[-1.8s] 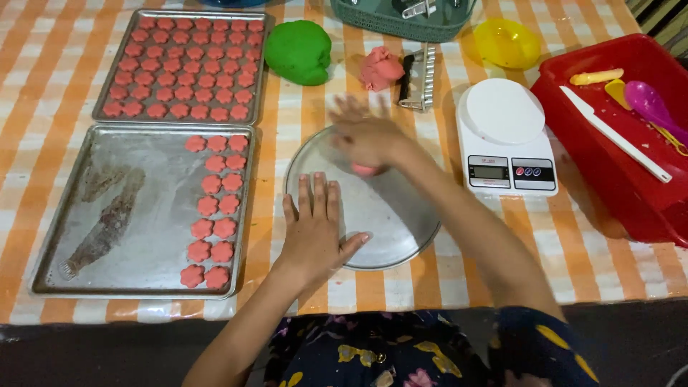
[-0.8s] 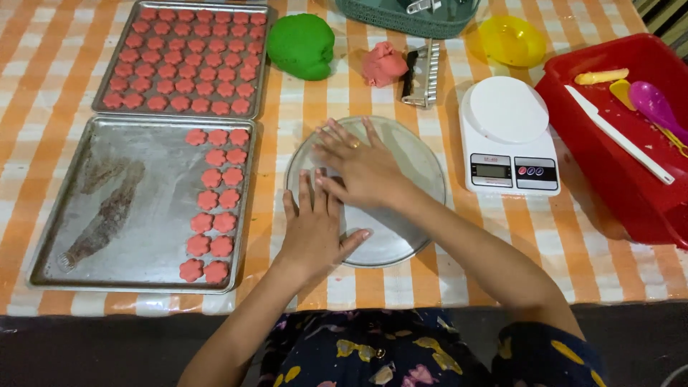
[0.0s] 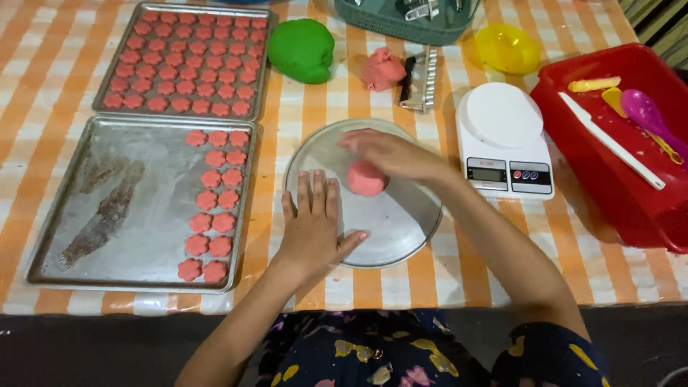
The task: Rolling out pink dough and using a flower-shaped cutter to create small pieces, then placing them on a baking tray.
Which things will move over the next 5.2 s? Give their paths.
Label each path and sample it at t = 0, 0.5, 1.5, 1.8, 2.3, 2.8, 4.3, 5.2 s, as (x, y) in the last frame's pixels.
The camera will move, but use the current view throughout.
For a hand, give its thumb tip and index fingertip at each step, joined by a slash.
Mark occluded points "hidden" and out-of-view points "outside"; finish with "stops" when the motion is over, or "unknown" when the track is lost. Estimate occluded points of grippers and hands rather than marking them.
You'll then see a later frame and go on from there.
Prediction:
pink dough piece: (367, 178) (363, 188) (373, 192) stops
steel rolling pin: hidden hidden hidden hidden hidden (681, 73) (373, 170) (375, 210)
left hand: (366, 232)/(332, 184) (367, 231)/(333, 184) (368, 232)/(334, 183) (370, 231)/(334, 179) (370, 231)/(335, 178) (371, 232)/(334, 176) (350, 158)/(335, 146) (351, 246)/(340, 199)
right hand: (359, 146)/(338, 152) (359, 195)/(351, 179) (435, 107)/(414, 93) (621, 128)/(622, 121) (623, 171)/(600, 165) (645, 120)/(669, 104) (395, 150)/(397, 141) (408, 227)/(408, 191)

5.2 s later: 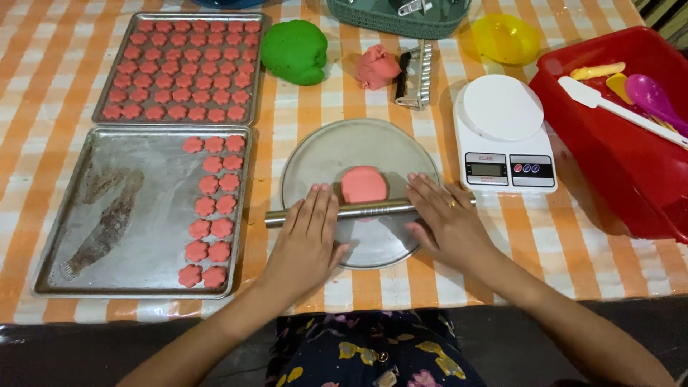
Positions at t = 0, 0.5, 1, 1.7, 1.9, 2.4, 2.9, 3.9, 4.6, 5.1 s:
steel rolling pin: (371, 209) (370, 179) (367, 153) (366, 172) (367, 181) (369, 201) (370, 210) (370, 194) (370, 195) (367, 138)
left hand: (348, 246)/(335, 199) (353, 179)/(336, 152) (336, 109)/(327, 93) (331, 128)/(324, 118) (337, 152)/(329, 141) (344, 198)/(331, 168) (347, 227)/(330, 186) (343, 193)/(331, 160) (355, 193)/(335, 151) (341, 115)/(336, 90)
right hand: (406, 224)/(404, 188) (385, 160)/(388, 135) (388, 107)/(390, 84) (388, 132)/(386, 119) (386, 164)/(385, 145) (392, 205)/(391, 171) (398, 225)/(396, 186) (391, 204)/(394, 163) (393, 178)/(396, 140) (382, 112)/(390, 76)

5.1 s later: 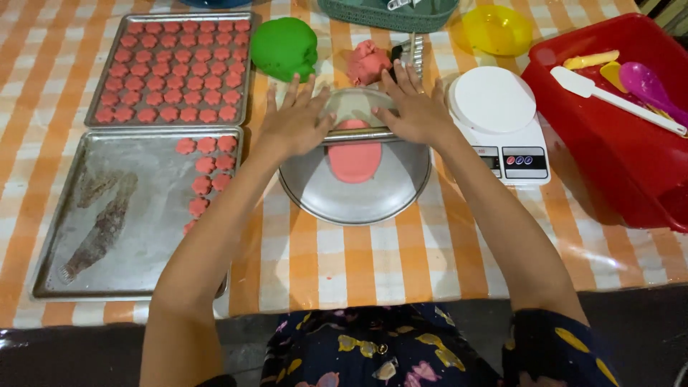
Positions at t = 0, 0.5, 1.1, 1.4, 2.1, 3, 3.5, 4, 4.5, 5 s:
pink dough piece: (354, 153) (354, 153) (354, 153) (354, 153) (356, 152) (356, 150) (354, 155) (358, 125) (350, 138) (346, 148)
steel rolling pin: (360, 134) (359, 139) (362, 163) (363, 174) (361, 201) (359, 203) (360, 203) (359, 204) (359, 204) (366, 149)
left hand: (334, 112)/(328, 87) (330, 131)/(323, 111) (332, 190)/(327, 149) (324, 217)/(327, 178) (357, 124)/(357, 119) (355, 118)/(356, 112) (356, 131)/(358, 128) (353, 89)/(345, 92) (346, 170)/(344, 170) (328, 127)/(335, 117)
right hand: (374, 107)/(382, 71) (376, 122)/(380, 100) (398, 173)/(392, 139) (415, 175)/(394, 160) (410, 190)/(392, 184) (406, 190)/(391, 185) (405, 192)/(391, 186) (415, 186)/(391, 182) (410, 190)/(391, 185) (416, 159)/(403, 139)

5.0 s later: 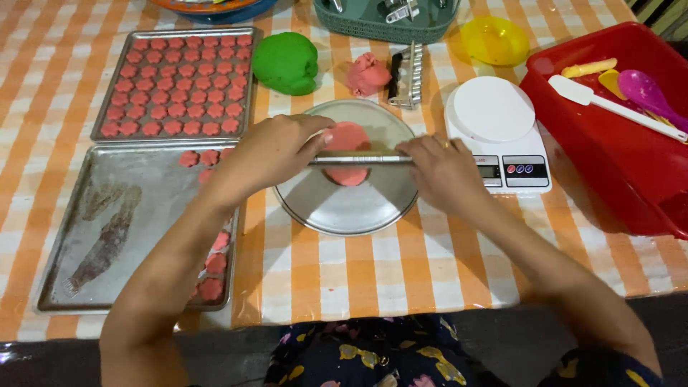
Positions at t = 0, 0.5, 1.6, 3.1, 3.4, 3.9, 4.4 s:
steel rolling pin: (363, 159) (357, 136) (359, 173) (351, 127) (355, 147) (359, 187) (354, 142)
left hand: (325, 138)/(332, 128) (320, 129)/(319, 111) (330, 195)/(323, 155) (310, 77)/(307, 70) (326, 132)/(318, 115) (329, 224)/(313, 181) (324, 107)/(310, 82)
right hand: (414, 168)/(401, 148) (387, 124)/(387, 105) (373, 193)/(373, 152) (366, 80)/(363, 58) (364, 138)/(367, 108) (386, 216)/(378, 183) (372, 111)/(369, 81)

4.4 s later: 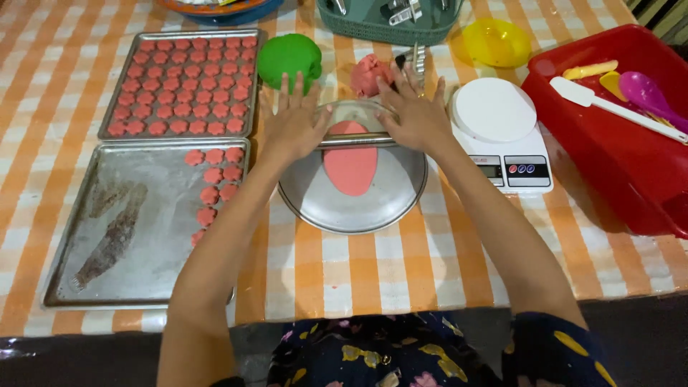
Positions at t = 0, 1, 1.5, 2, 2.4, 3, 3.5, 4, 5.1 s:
steel rolling pin: (360, 140) (362, 136) (365, 158) (367, 181) (369, 190) (625, 98) hidden hidden (624, 161)
metal cutter with black handle: (412, 67) (412, 67) (412, 67) (412, 67) (412, 67) (412, 67) (412, 67) (412, 68) (335, 147)
left hand: (332, 105)/(317, 81) (321, 104)/(315, 75) (327, 158)/(315, 134) (328, 226)/(318, 182) (342, 240)/(330, 196) (358, 257)/(354, 219) stops
right hand: (378, 109)/(376, 79) (382, 111)/(380, 87) (384, 161)/(384, 137) (413, 197)/(393, 174) (415, 191)/(409, 180) (658, 157)/(655, 159) (576, 105)/(575, 120) (398, 98)/(405, 93) (358, 179)/(354, 158)

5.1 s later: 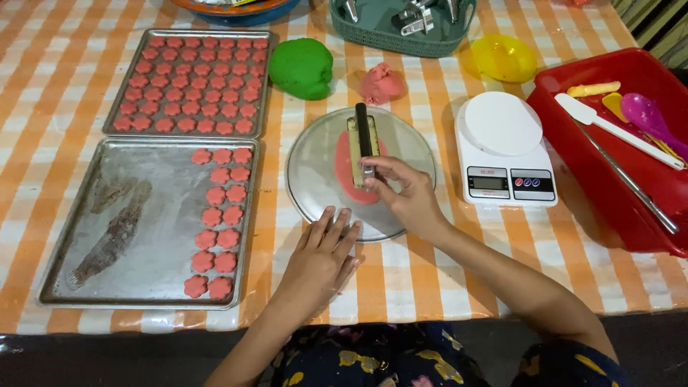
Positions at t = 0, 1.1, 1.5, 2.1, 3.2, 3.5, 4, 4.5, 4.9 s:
metal cutter with black handle: (363, 145) (366, 154) (369, 158) (365, 170) stops
left hand: (358, 257)/(359, 224) (358, 261)/(359, 217) (387, 115)/(401, 93) (385, 129)/(405, 127) (370, 132)/(413, 104) (371, 133)/(414, 91) (370, 129)/(413, 90) (370, 126)/(413, 91) (371, 123)/(400, 88)
right hand: (366, 182)/(362, 161) (379, 182)/(365, 162) (389, 181)/(370, 176) (383, 173)/(373, 184) (387, 154)/(389, 150) (399, 147)/(390, 136) (367, 178)/(375, 161) (390, 132)/(387, 128) (394, 86)/(375, 83)

